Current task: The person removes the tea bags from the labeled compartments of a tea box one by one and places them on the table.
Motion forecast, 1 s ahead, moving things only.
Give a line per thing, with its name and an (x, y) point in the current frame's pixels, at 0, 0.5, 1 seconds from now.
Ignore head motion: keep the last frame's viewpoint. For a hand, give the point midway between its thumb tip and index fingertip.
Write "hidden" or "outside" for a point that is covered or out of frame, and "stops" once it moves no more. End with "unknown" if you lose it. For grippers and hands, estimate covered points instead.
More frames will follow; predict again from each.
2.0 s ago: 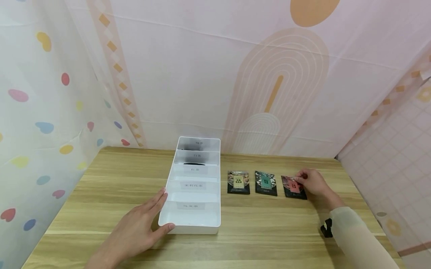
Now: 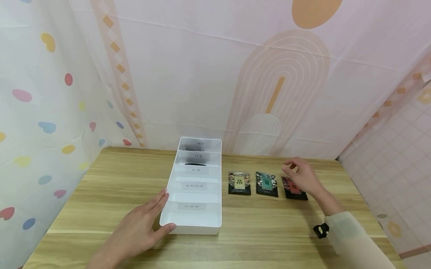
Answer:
right hand: (272, 165) (255, 164) (237, 163)

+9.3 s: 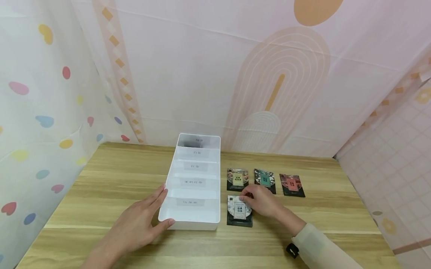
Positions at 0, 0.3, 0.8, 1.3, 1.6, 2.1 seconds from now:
right hand: (230, 198) (229, 199) (231, 196) (231, 185) (228, 176) (218, 159)

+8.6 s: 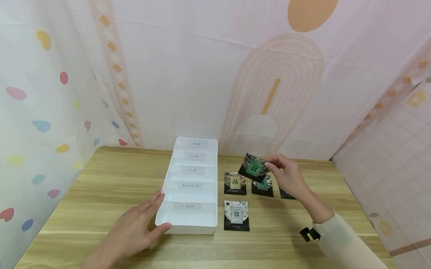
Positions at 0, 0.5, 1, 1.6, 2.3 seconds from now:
green and black tea bag: (254, 168) (262, 178) (270, 192) (270, 207) (269, 215)
right hand: (255, 163) (264, 173) (271, 184) (269, 197) (263, 202)

